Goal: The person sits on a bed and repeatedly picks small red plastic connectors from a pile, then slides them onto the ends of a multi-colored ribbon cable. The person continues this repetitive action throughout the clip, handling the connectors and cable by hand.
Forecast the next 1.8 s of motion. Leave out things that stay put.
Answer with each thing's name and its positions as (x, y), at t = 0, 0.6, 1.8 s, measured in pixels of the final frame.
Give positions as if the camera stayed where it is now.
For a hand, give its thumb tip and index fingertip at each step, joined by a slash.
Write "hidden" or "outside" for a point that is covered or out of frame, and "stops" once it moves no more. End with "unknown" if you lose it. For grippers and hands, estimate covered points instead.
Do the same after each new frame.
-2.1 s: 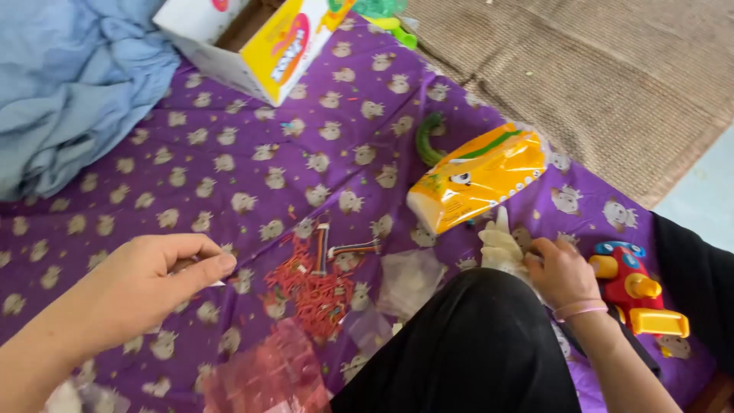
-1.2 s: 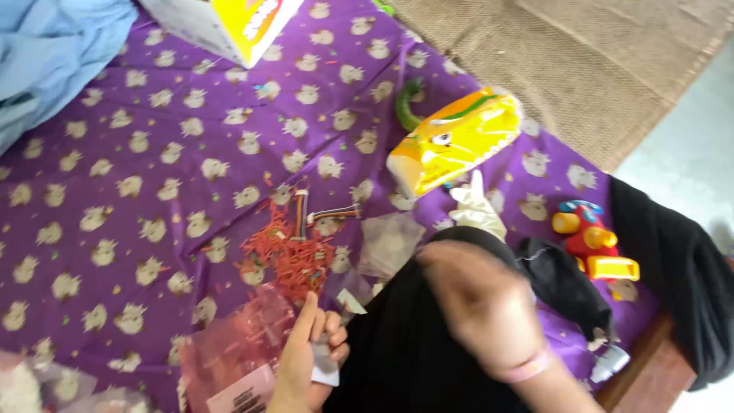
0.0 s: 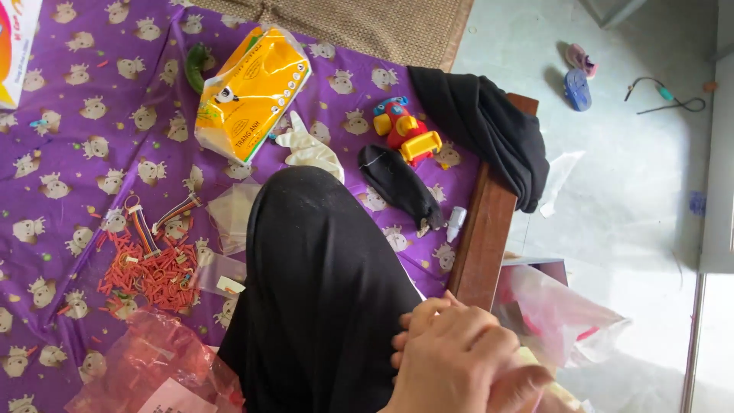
pink plastic bag with label: (155, 373) (155, 373) (204, 394)
white paper scrap: (443, 347) (594, 327) hidden
left hand: (551, 374)/(505, 355) (465, 315)/(459, 313) outside/(154, 410)
right hand: (482, 298)/(454, 314) (593, 317)/(585, 321) (289, 376)/(275, 362)

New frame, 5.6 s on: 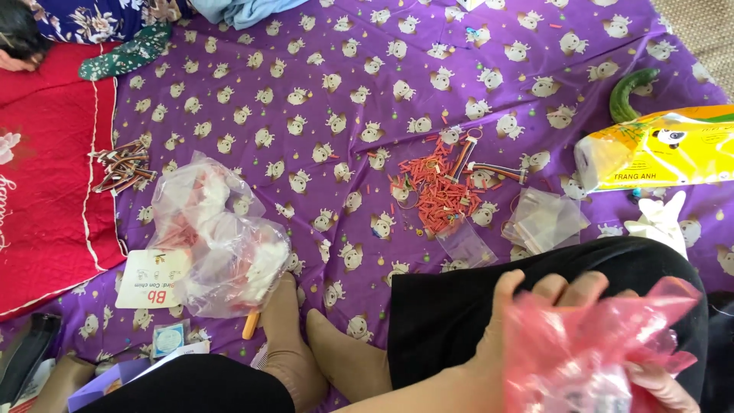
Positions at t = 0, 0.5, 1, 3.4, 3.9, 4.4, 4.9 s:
multi-colored ribbon cable: (462, 158) (462, 158) (462, 158) (462, 158) (489, 139) (518, 119) (527, 108)
pile of small red connectors: (436, 189) (436, 189) (436, 189) (436, 189) (448, 169) (446, 214) (446, 214)
left hand: (608, 356)/(622, 291) (624, 388)/(637, 332) (626, 390)/(632, 343) (439, 152)/(450, 139) (443, 179)/(439, 118) (444, 133)/(448, 108) (420, 137)/(406, 102)

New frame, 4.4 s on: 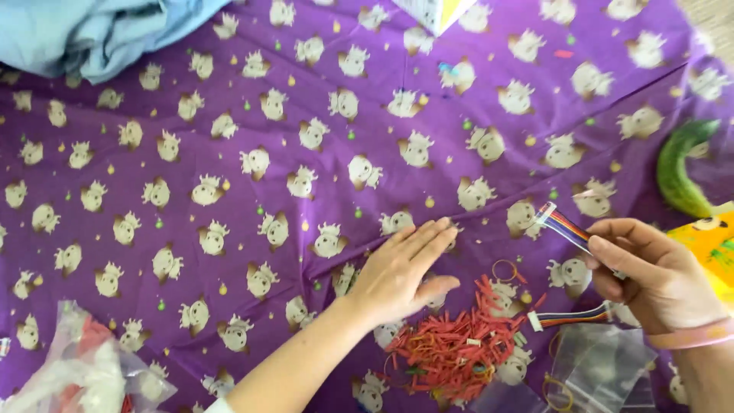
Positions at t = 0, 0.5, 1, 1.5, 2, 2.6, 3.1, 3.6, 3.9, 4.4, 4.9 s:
multi-colored ribbon cable: (570, 231) (592, 231) (596, 231) (603, 226) (602, 222) (624, 213) (593, 226) (567, 243) (566, 256) (570, 255) (522, 353)
pile of small red connectors: (459, 342) (459, 342) (459, 342) (459, 342) (459, 342) (479, 350) (585, 325) (605, 351) stops
small clear zip bag: (505, 400) (505, 400) (505, 400) (505, 400) (505, 400) (505, 400) outside (546, 392) stops
left hand: (459, 277)/(456, 223) (417, 278)/(387, 224) (373, 311)/(345, 280) (415, 307)/(383, 263) (436, 226)/(433, 207) (493, 306)/(510, 281) (585, 354)/(553, 278) (554, 348)/(527, 292) (507, 300)/(507, 291) (511, 305)/(507, 296) (520, 331)/(544, 315)
right hand: (602, 244)/(592, 232) (629, 246)/(616, 236) (633, 242)/(621, 233) (637, 237)/(627, 230) (641, 234)/(625, 217) (668, 228)/(649, 210) (637, 246)/(612, 221) (634, 247)/(610, 215) (628, 242)/(612, 223) (613, 249)/(601, 233) (533, 311)/(509, 300)

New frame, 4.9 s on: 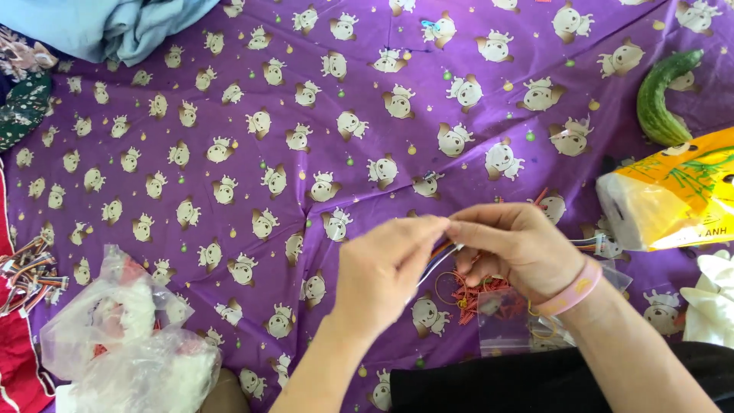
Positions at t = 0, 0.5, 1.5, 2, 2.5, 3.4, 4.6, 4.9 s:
multi-colored ribbon cable: (436, 259) (426, 256) (397, 245) (395, 240) (388, 254) (462, 174) stops
multi-colored ribbon cable: (579, 243) (579, 243) (579, 243) (579, 243) (579, 243) (540, 231) (445, 216) (442, 218)
small red connector: hidden hidden (423, 249) (422, 245) (439, 230) (467, 207) (461, 224) (459, 226)
left hand: (431, 238)/(443, 219) (439, 260)/(440, 224) (423, 262)/(425, 232) (421, 260)/(422, 228) (377, 210)/(376, 196) (466, 224)/(464, 201) (460, 239)/(459, 207) (457, 244)/(458, 207)
right hand: (461, 230)/(445, 225) (454, 238)/(439, 235) (439, 252)/(428, 247) (434, 251)/(423, 247) (433, 258)/(426, 261) (550, 245)/(544, 216) (477, 228)/(468, 239) (477, 229)/(467, 237)

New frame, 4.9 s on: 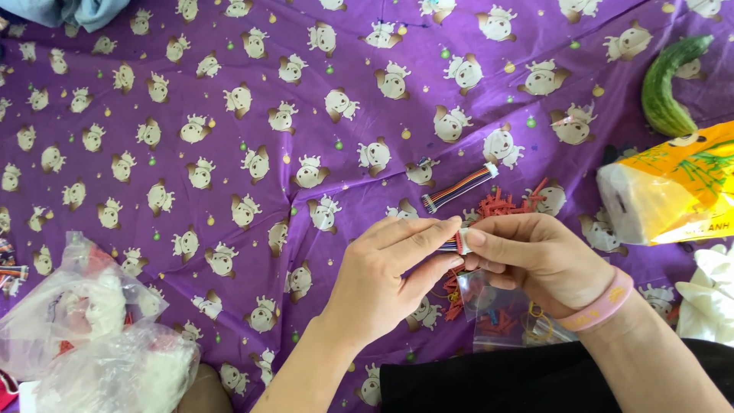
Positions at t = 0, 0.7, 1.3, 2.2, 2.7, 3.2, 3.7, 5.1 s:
multi-colored ribbon cable: (445, 245) (440, 248) (438, 243) (425, 256) (511, 154) (569, 120) (583, 110) (455, 228)
small red connector: (459, 242) (451, 246) (449, 243) (443, 250) (358, 197) stops
left hand: (455, 262)/(459, 221) (445, 262)/(451, 227) (443, 262)/(448, 223) (441, 266)/(441, 233) (410, 223)/(414, 219) (490, 203)/(493, 199) (478, 195)/(478, 199) (454, 241)/(462, 210)
right hand: (475, 239)/(464, 247) (468, 242)/(456, 252) (468, 238)/(454, 247) (461, 245)/(454, 256) (572, 160)/(562, 168) (611, 141)/(601, 144) (616, 136)/(605, 134) (469, 219)/(457, 232)

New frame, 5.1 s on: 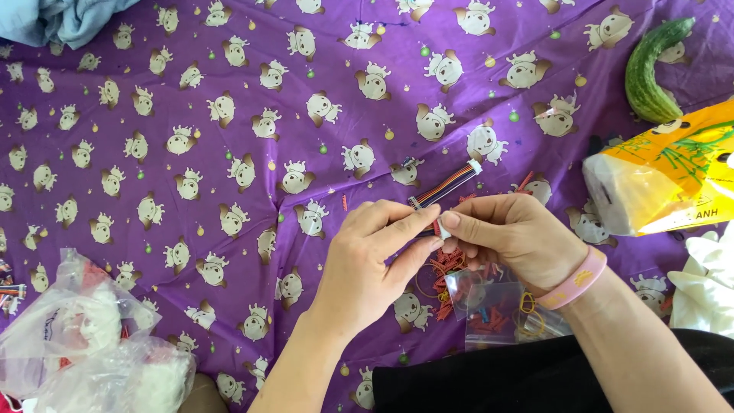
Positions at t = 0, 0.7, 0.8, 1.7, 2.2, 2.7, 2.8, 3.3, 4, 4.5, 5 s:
multi-colored ribbon cable: (422, 231) (418, 227) (414, 230) (408, 242) (410, 245) (496, 146) (499, 139) (531, 116) (468, 180) (436, 214) (429, 216)
small red connector: (344, 202) (344, 202) (344, 202) (344, 202) (344, 202) (345, 206) (342, 206) (324, 206) stops
small red connector: (437, 228) (435, 221) (434, 221) (425, 235) (379, 245) (350, 227) (345, 224) (321, 209) stops
small red connector: hidden hidden hidden hidden hidden hidden hidden hidden (467, 202) (448, 210) (446, 212)
left hand: (434, 243)/(439, 212) (430, 246)/(433, 204) (433, 249)/(427, 202) (427, 253)/(420, 221) (382, 258)/(376, 235) (349, 213)/(348, 194) (346, 208)/(345, 198) (494, 194)/(484, 195) (462, 220)/(466, 178) (445, 226)/(447, 196) (438, 234)/(447, 196)
right hand: (452, 220)/(442, 234) (452, 215)/(442, 226) (450, 216)/(442, 228) (442, 230)/(432, 244) (447, 230)/(438, 236) (561, 145)/(549, 155) (571, 140)/(556, 149) (610, 126)/(593, 137) (496, 179)/(484, 189) (468, 207)/(454, 212) (463, 206)/(452, 216)

